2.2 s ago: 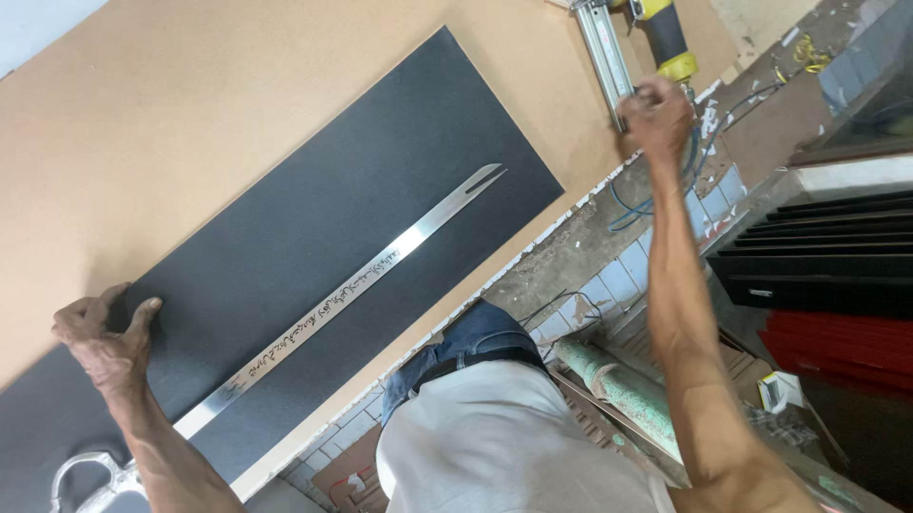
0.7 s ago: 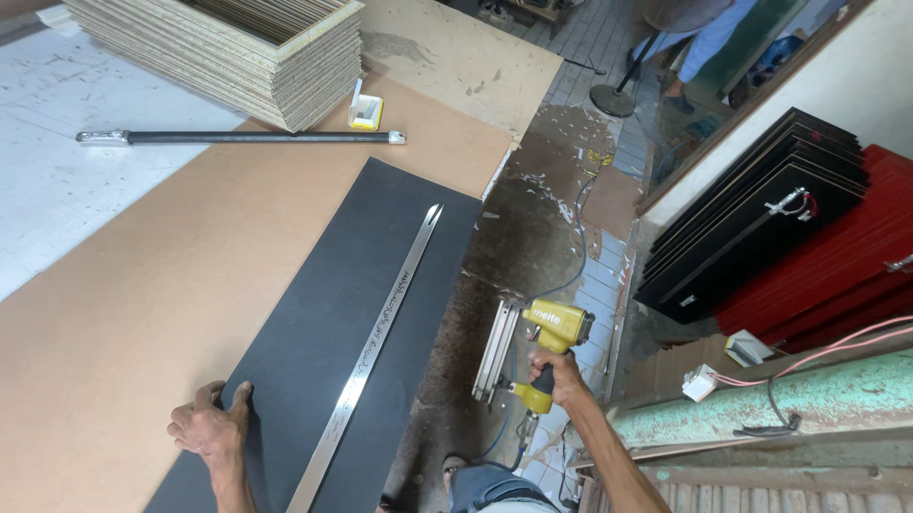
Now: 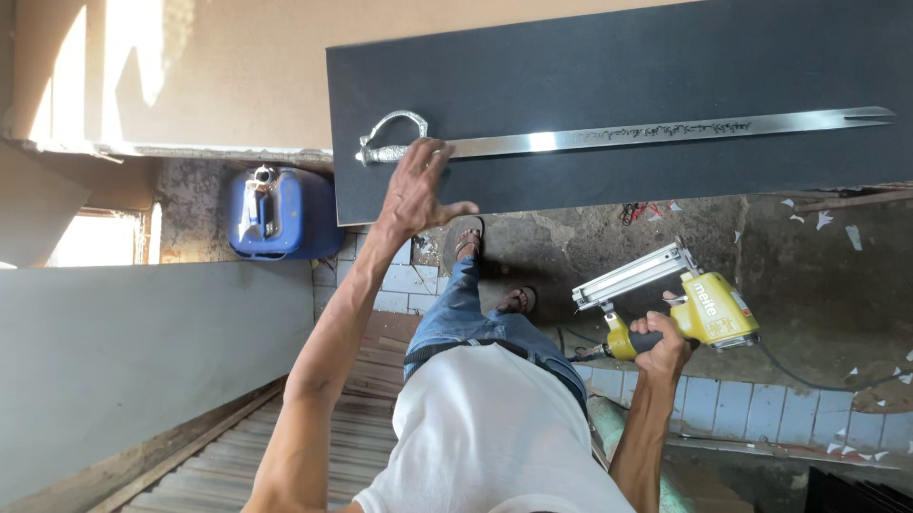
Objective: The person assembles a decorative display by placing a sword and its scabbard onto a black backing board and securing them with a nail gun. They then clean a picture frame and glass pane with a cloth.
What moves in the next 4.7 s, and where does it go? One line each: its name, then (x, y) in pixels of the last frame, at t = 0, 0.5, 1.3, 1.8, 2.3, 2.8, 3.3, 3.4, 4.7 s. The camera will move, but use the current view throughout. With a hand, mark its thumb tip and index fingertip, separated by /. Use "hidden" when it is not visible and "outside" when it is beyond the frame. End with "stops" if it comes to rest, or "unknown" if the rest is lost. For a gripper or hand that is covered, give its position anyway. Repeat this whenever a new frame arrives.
black backing board: (628, 111) (609, 108) (572, 123) (554, 131) (551, 132) (550, 135) (565, 140) (569, 142) (636, 177)
engraved silver sword: (621, 137) (604, 131) (596, 118) (573, 115) (570, 115) (573, 119) (585, 121) (590, 122) (648, 173)
yellow nail gun: (678, 304) (669, 308) (535, 249) (518, 247) (509, 253) (496, 262) (490, 266) (513, 267) (781, 297)
left hand: (479, 213)/(449, 145) (447, 209)/(456, 147) (446, 209)/(457, 129) (447, 222)/(463, 137) (453, 223)/(469, 134) (458, 224)/(472, 142) (456, 233)/(476, 151) (445, 232)/(472, 152) (624, 239)/(639, 169)
right hand: (654, 316)/(669, 294) (642, 323)/(656, 296) (527, 275)/(521, 240) (513, 270)/(503, 239) (500, 272)/(495, 246) (495, 274)/(485, 251) (494, 278)/(489, 262) (513, 281)/(506, 257) (757, 324)/(756, 296)

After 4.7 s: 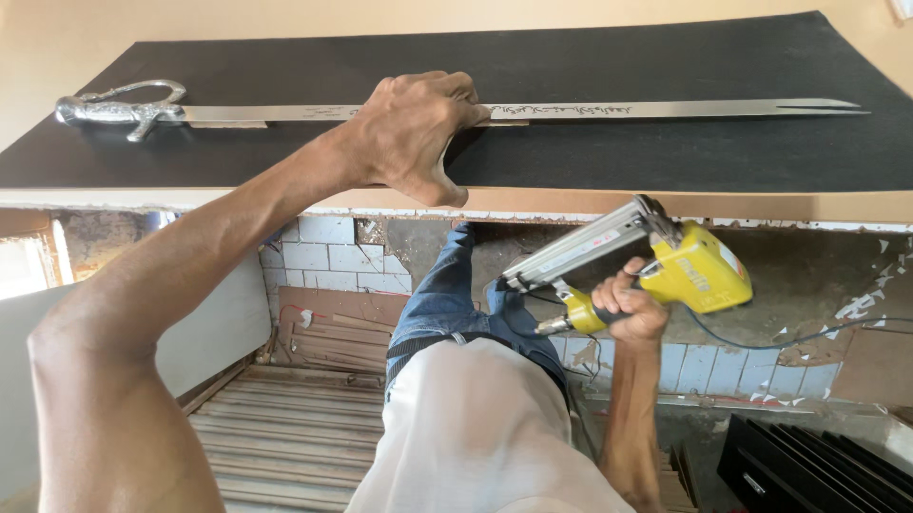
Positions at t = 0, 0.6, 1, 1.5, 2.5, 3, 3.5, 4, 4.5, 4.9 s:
black backing board: (471, 121) (474, 135) (469, 136) (479, 141) (471, 150) (429, 139) (460, 160) outside outside (399, 52)
engraved silver sword: (464, 113) (467, 141) (464, 141) (478, 147) (428, 158) (496, 98) stops
yellow nail gun: (642, 271) (557, 240) (551, 238) (529, 248) (713, 278) outside outside stops
left hand: (448, 190)/(474, 112) (456, 207)/(472, 130) (451, 206)/(470, 132) (463, 216)/(480, 140) (445, 228)/(480, 143) (466, 258)/(458, 230) (442, 240)/(449, 257) (363, 124)/(362, 148) outside outside
right hand: (630, 300)/(632, 271) (552, 264)/(546, 234) (549, 263)/(545, 236) (537, 269)/(530, 239) (686, 284)/(684, 285) (912, 169)/outside (531, 79)/(539, 60) outside (464, 26)/(467, 44) (437, 163)/(428, 176)

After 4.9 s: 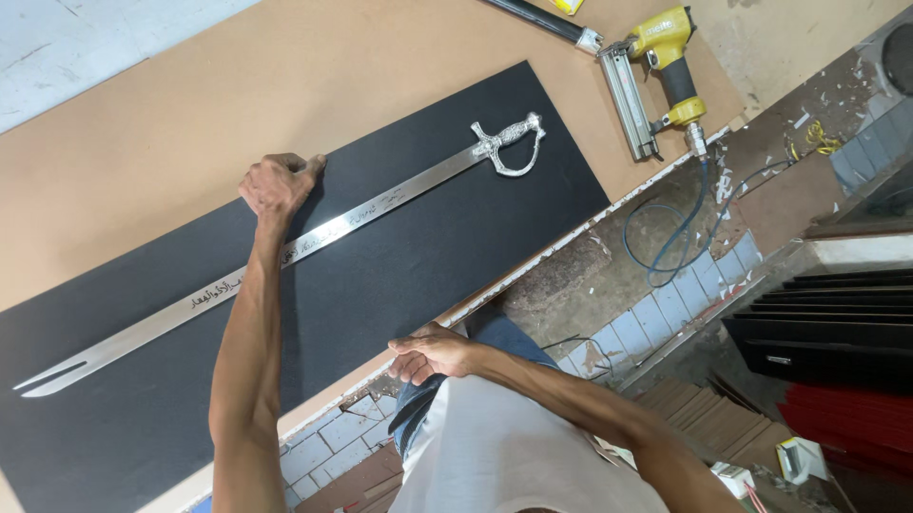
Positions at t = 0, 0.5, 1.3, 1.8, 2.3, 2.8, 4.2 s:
black backing board: (292, 292) (343, 279) (395, 288) stops
black scabbard with silver ends: (539, 17) (539, 17) (427, 110) (502, 314) (448, 343) (431, 322) (424, 336)
left hand: (321, 165)/(306, 173) (331, 193)/(307, 176) (395, 187)/(378, 145) (378, 344)/(382, 363) (372, 396)/(329, 402) (364, 379)/(337, 372) (398, 364)/(380, 350)
right hand: (395, 347)/(394, 361) (579, 85)/(576, 71) (572, 146)/(585, 135) (437, 315)/(433, 311) (570, 247)/(570, 204) (620, 212)/(645, 169) (572, 227)/(572, 194)

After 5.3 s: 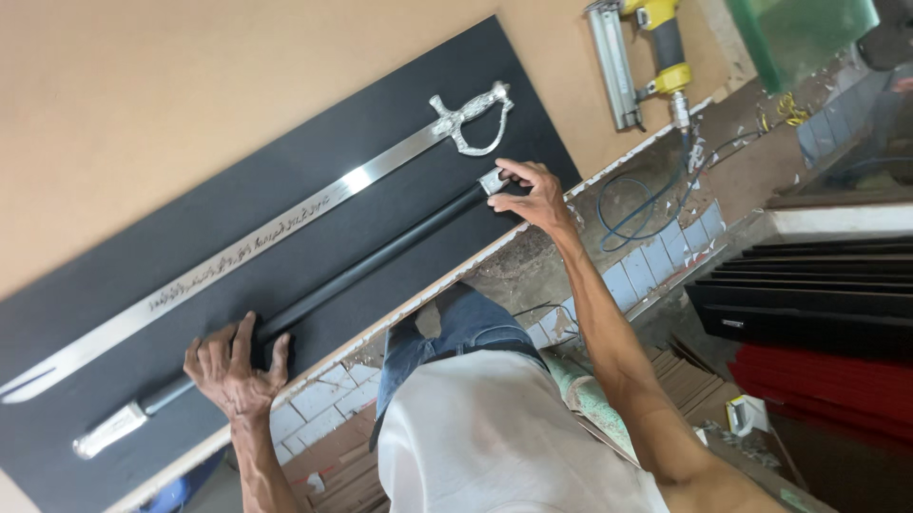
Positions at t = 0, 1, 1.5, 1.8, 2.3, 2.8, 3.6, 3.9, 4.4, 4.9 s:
black backing board: (264, 271) (273, 251) (317, 286) (314, 297) (307, 279) (283, 307) (303, 295) (313, 281) (316, 321) (377, 306)
black scabbard with silver ends: (307, 302) (321, 323) (321, 323) (321, 323) (303, 344) (292, 353) (293, 349) (299, 343) (305, 378) (350, 370)
yellow nail gun: (642, 50) (666, 42) (649, 304) (608, 337) (607, 311) (586, 314) (573, 324) (588, 327) (595, 341) (506, 351)
left hand: (286, 333)/(250, 319) (270, 174)/(237, 149) (317, 195)/(284, 174) (346, 268)/(320, 243) (351, 315)/(350, 291) (351, 308)/(345, 287) (364, 336)/(343, 305) (364, 337)/(351, 295) (367, 387)/(349, 303) (373, 406)/(356, 308)
right hand: (492, 205)/(498, 162) (669, 79)/(692, 48) (648, 304)/(655, 274) (617, 344)/(618, 312) (620, 311)/(624, 303) (596, 316)/(592, 287) (586, 314)/(583, 288) (600, 325)/(596, 296) (595, 348)/(592, 318) (507, 353)/(497, 323)

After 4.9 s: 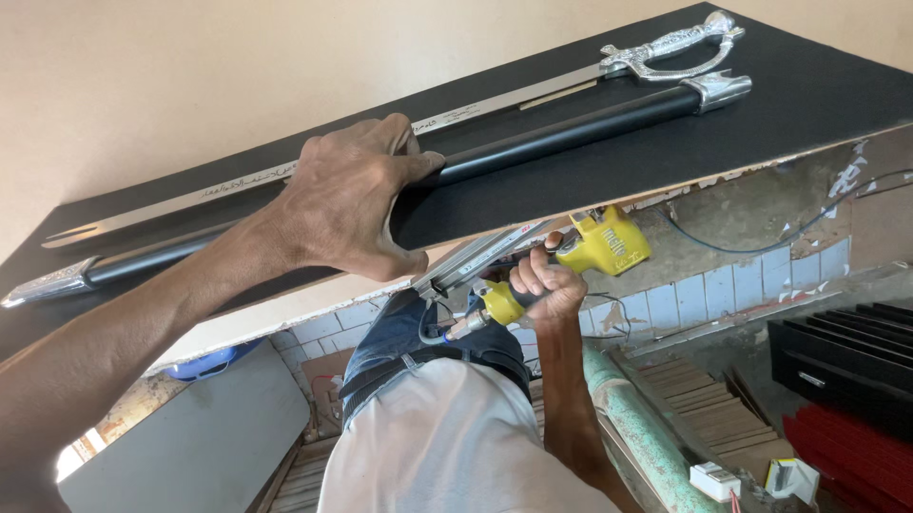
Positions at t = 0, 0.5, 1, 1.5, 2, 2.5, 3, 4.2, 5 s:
black backing board: (442, 164) (450, 170) (425, 176) (405, 185) (450, 179) (475, 176) (468, 176) (452, 150) (483, 167)
black scabbard with silver ends: (407, 178) (415, 188) (401, 190) (392, 194) (409, 188) (431, 184) (421, 185) (490, 146) (524, 150)
yellow nail gun: (556, 256) (563, 268) (543, 274) (483, 288) (604, 254) (645, 244) (648, 246) (604, 287) (519, 273)
left hand: (411, 258)/(421, 159) (420, 272)/(433, 170) (426, 270)/(435, 168) (435, 270)/(432, 178) (413, 271)/(435, 165) (405, 271)/(450, 164) (409, 268)/(446, 160) (358, 277)/(353, 184) (352, 284)/(364, 183)
right hand: (550, 276)/(551, 242) (553, 276)/(555, 248) (531, 283)/(529, 254) (488, 295)/(483, 267) (597, 272)/(602, 244) (641, 255)/(652, 226) (641, 259)/(651, 232) (591, 304)/(600, 278) (513, 275)/(514, 270)

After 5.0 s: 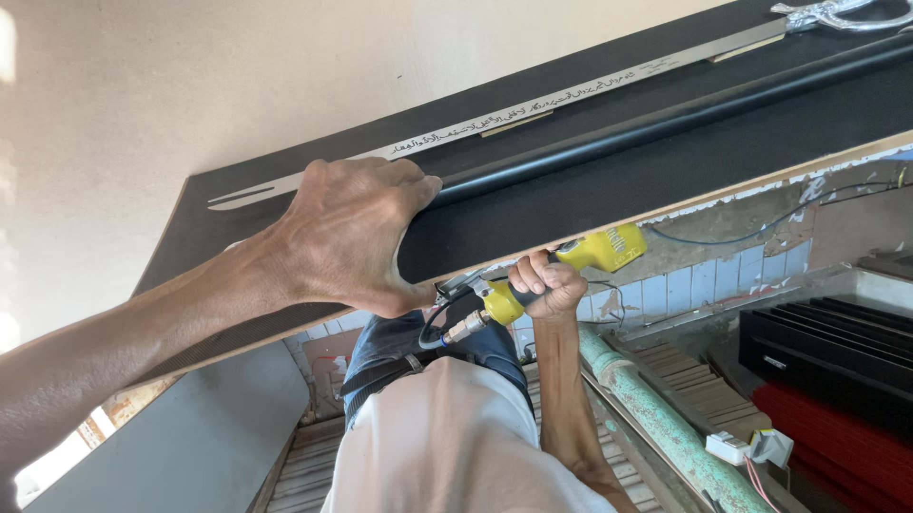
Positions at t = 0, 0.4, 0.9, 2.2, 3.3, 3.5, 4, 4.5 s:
black backing board: (556, 164) (539, 164) (520, 161) (404, 182) (458, 84) (450, 71) (464, 32) (454, 47)
black scabbard with silver ends: (599, 145) (586, 141) (578, 135) (567, 109) (454, 128) stops
yellow nail gun: (556, 268) (549, 271) (528, 273) (386, 318) outside outside outside outside
left hand: (417, 289)/(425, 180) (422, 284)/(423, 179) (433, 278)/(409, 200) (429, 259)/(407, 223) (472, 13)/outside outside outside outside
right hand: (549, 270)/(551, 265) (542, 278)/(546, 255) (522, 275)/(522, 251) (400, 320)/(389, 295) outside outside outside outside

